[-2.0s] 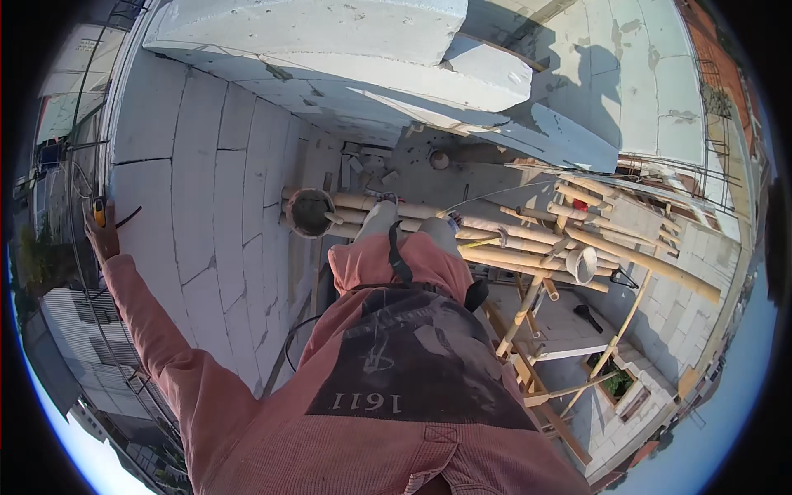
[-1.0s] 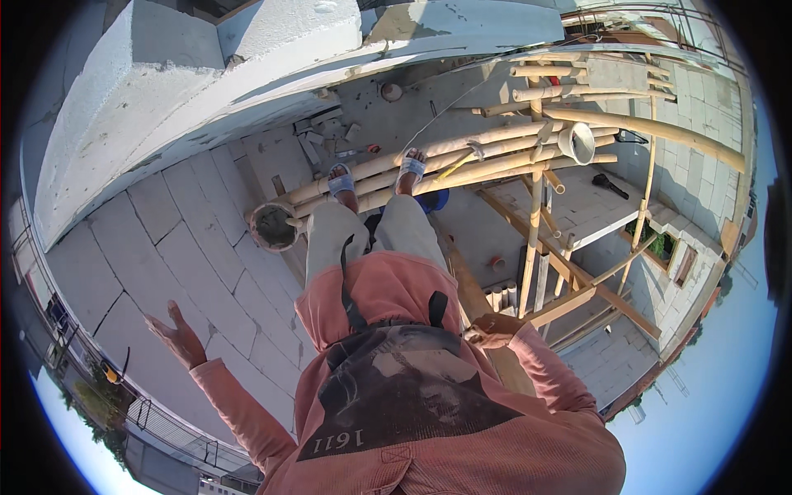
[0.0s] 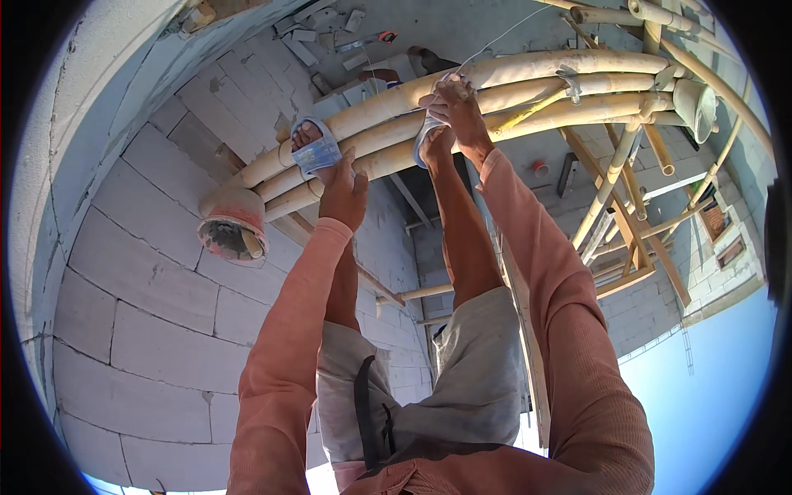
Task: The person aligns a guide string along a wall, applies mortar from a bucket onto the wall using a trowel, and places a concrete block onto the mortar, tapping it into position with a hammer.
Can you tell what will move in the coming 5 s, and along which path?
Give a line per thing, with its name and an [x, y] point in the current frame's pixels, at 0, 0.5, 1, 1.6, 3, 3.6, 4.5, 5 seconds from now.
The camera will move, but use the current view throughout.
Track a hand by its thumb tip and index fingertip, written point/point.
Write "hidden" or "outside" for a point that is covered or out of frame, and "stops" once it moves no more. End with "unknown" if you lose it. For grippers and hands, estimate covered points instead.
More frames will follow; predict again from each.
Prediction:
yellow-handled claw hammer: [537, 106] [537, 106] [541, 102] [577, 218] hidden hidden hidden hidden
thin white guide string: [495, 40] [510, 58] [332, 83] outside hidden hidden hidden hidden
left hand: [365, 172]/[350, 151] [399, 149]/[399, 127] [286, 200]/[295, 194] [221, 365]/[215, 322] unknown
right hand: [438, 88]/[434, 90] [445, 133]/[422, 141] [518, 107]/[533, 111] [538, 227]/[541, 239] unknown

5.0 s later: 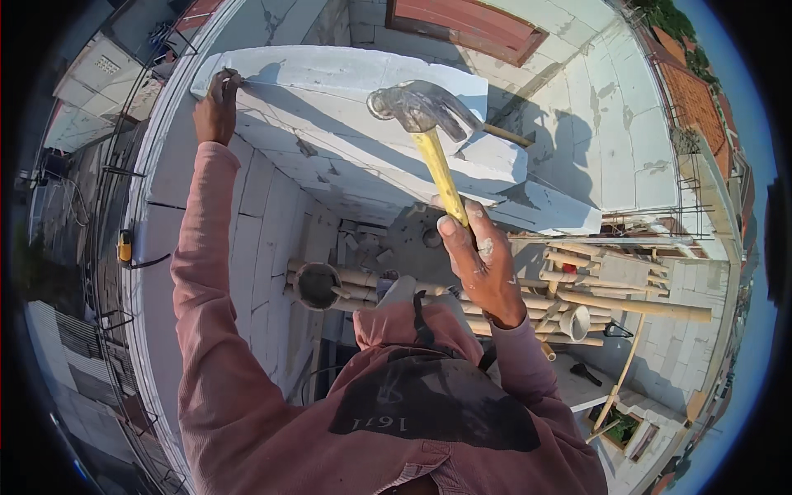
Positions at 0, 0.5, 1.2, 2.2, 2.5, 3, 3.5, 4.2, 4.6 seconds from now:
yellow-handled claw hammer: [437, 161] [332, 73] [236, 77] [230, 117] [256, 75] [243, 68] [233, 79] [237, 96] [245, 82]
thin white guide string: [316, 146] [296, 143] [280, 134] [294, 147] [284, 134] [288, 141] [287, 141] [287, 138] [291, 143]
left hand: [234, 77]/[231, 75] [228, 81]/[228, 81] [234, 85]/[230, 80] [242, 99]/[241, 92] [233, 88]/[228, 86] [232, 85]/[230, 79] [234, 89]/[231, 82] [236, 97]/[234, 91] [237, 94]/[232, 84]
right hand: [443, 223]/[444, 202] [360, 132]/[366, 124] [267, 100]/[273, 82] [284, 128]/[275, 104] [293, 106]/[297, 84] [282, 100]/[287, 76] [269, 102]/[277, 86] [277, 112]/[276, 91] [279, 106]/[281, 86]

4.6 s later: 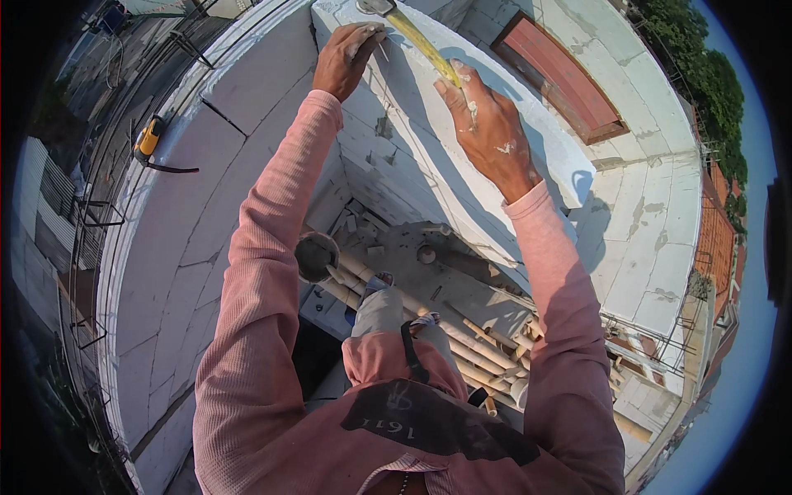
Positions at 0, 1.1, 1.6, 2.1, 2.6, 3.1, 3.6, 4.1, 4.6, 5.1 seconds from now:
yellow-handled claw hammer: [417, 42] [499, 83] [540, 124] stops
thin white guide string: [402, 124] [432, 154] [560, 282] [570, 262] [564, 259] [573, 285] [595, 305] [589, 303] [601, 327] [589, 290]
left hand: [377, 42]/[376, 29] [354, 36]/[352, 23] [439, 205]/[428, 228] [622, 311]/[619, 308] [614, 309]/[614, 309] [610, 309]/[608, 308] [614, 341]/[616, 339] [588, 336]/[598, 349] [613, 335]/[604, 333] [622, 323]/[610, 316]
right hand: [442, 92]/[451, 73] [509, 112]/[524, 103] [591, 356]/[590, 353] [556, 392]/[555, 389] [532, 398]/[530, 394] [572, 373]/[569, 367] [602, 350]/[599, 343] [604, 342]/[605, 333] [603, 333]/[605, 326] [610, 334]/[610, 328]

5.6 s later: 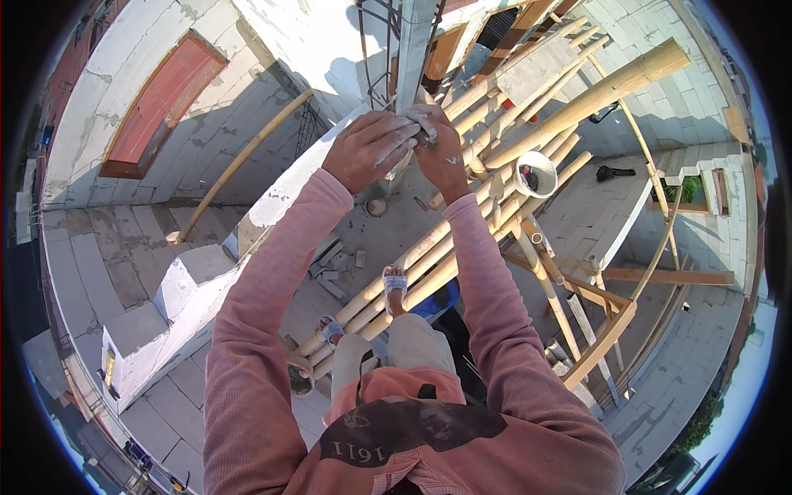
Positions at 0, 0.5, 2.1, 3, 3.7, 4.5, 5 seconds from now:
thin white guide string: [235, 229] [218, 200] [213, 206] [193, 209] [210, 194] [209, 193] [200, 195]
left hand: [397, 140]/[409, 126] [374, 67]/[370, 60] [405, 41]/[408, 44] [399, 40]/[405, 41] [389, 41]/[393, 38] [395, 35]/[401, 38] [415, 41]/[402, 26]
right hand: [408, 130]/[409, 106] [530, 56]/[518, 44] [584, 56]/[565, 33] [586, 27]/[558, 3] [455, 41]/[440, 35] [463, 28]/[451, 26] [493, 21]/[474, 16]

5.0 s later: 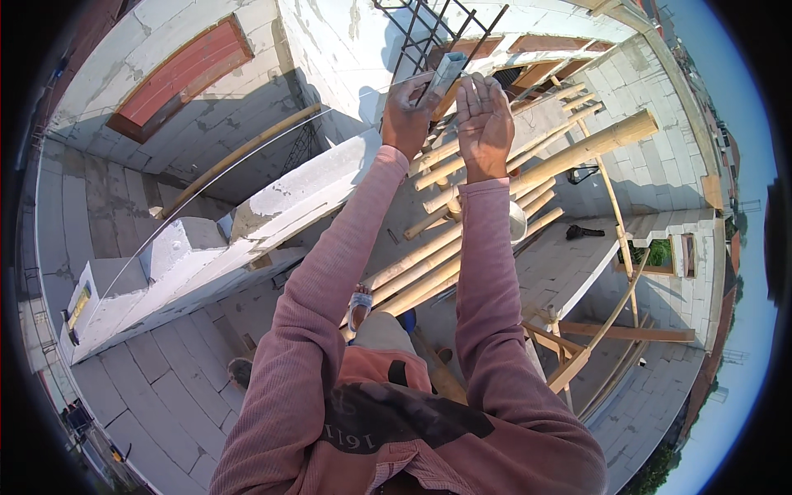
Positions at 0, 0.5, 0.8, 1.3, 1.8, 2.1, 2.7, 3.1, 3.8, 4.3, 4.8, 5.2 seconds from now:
thin white guide string: [235, 162] [218, 173] [230, 170] [189, 200] [193, 195] [213, 187] [219, 181] [221, 179] [219, 186] [213, 184] [186, 206] [195, 194]
left hand: [440, 90]/[432, 76] [444, 85]/[435, 76] [447, 86]/[438, 76] [453, 89]/[446, 76] [462, 86]/[453, 75] [443, 90]/[440, 80] [417, 88]/[409, 78] [387, 85]/[386, 68] [426, 129]/[436, 136] [439, 39]/[446, 41] [394, 45]/[391, 65] [344, 66]/[359, 61]
right hand: [500, 87]/[487, 80] [502, 95]/[485, 85] [496, 94]/[483, 84] [493, 108]/[486, 93] [486, 99]/[486, 93] [457, 108]/[450, 93] [428, 65]/[425, 62] [425, 61]/[426, 60] [437, 154]/[425, 141] [471, 83]/[474, 45] [411, 66]/[414, 52] [395, 17]/[401, 8]

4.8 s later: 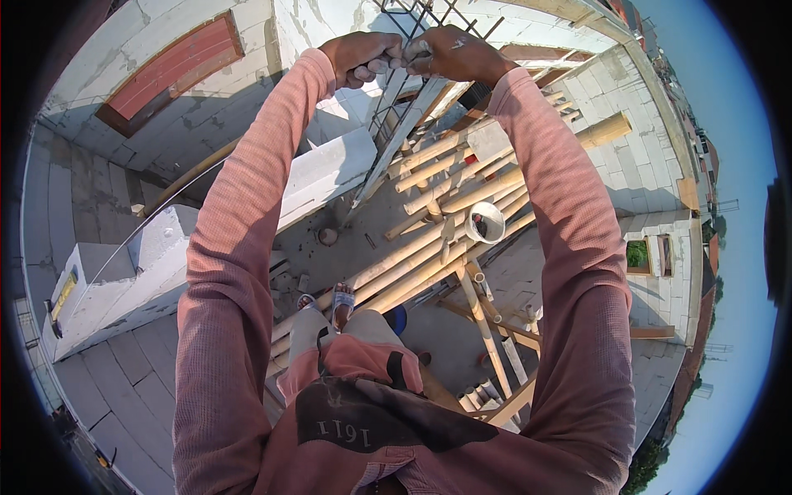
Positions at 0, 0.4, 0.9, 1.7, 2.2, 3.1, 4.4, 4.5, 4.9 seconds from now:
thin white guide string: [186, 186] [193, 177] [171, 192] [220, 160] [227, 160] [216, 172] [219, 152] [235, 150] [249, 144]
left hand: [397, 44]/[393, 63] [354, 59]/[365, 56] [400, 71]/[411, 73] [433, 87]/[431, 82] [434, 73]/[434, 77] [431, 76]/[434, 80] [398, 76]/[414, 82] [392, 77]/[407, 82] [390, 69]/[397, 72]
right hand: [410, 65]/[412, 53] [395, 20]/[400, 13] [398, 31]/[403, 26] [412, 38]/[408, 23] outside outside [388, 106]/[384, 101] [389, 114]/[385, 105] [425, 146]/[426, 141]

